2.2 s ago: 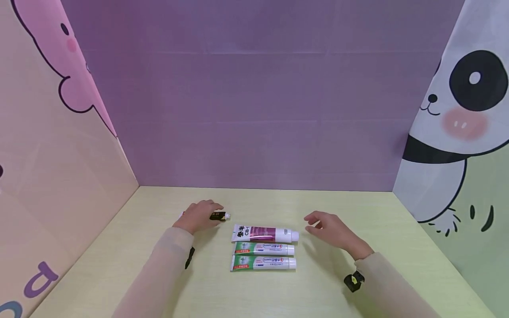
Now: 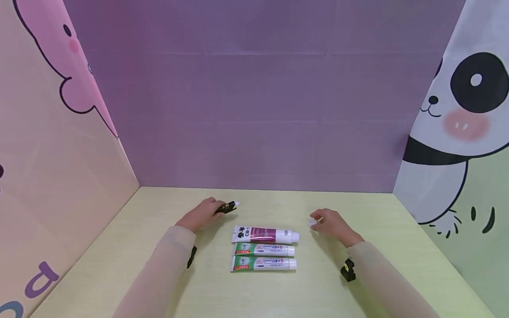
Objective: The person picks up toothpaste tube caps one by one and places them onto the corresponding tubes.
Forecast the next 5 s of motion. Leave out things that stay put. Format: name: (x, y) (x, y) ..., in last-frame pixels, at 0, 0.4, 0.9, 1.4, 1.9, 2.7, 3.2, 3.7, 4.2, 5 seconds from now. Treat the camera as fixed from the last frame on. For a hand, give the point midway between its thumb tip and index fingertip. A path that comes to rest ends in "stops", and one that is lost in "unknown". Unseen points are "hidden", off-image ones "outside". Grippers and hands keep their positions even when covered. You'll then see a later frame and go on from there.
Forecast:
black toothpaste tube: (220, 210) (226, 207) (232, 206) (238, 209) (243, 214) (252, 222) (256, 226) (260, 230) stops
small white toothpaste cap: (313, 222) (313, 222) (313, 222) (314, 222) (306, 221) (301, 225) (297, 227) (292, 230) stops
left hand: (220, 208) (226, 206) (232, 206) (238, 209) (244, 214) (252, 222) (258, 226) (261, 230) (265, 232) (266, 229)
right hand: (302, 221) (303, 223) (303, 222) (303, 223) (297, 220) (290, 225) (287, 226) (284, 230) (282, 231) (281, 226)

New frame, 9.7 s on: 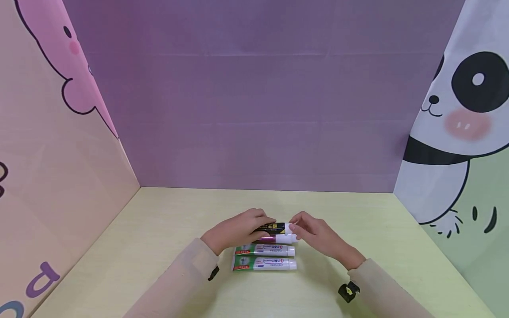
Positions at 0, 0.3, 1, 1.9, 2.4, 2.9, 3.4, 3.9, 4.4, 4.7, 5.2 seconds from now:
black toothpaste tube: (262, 228) (262, 228) (263, 228) (263, 226) (263, 225) (263, 225) (264, 225) (265, 225) (268, 222) (269, 221) (268, 217)
small white toothpaste cap: (289, 228) (288, 228) (289, 228) (289, 225) (289, 224) (289, 225) (289, 225) (294, 224) (298, 222) (298, 221) (296, 217)
left hand: (264, 227) (263, 228) (264, 227) (264, 225) (263, 224) (264, 224) (265, 224) (256, 223) (244, 222) (243, 221) (243, 216)

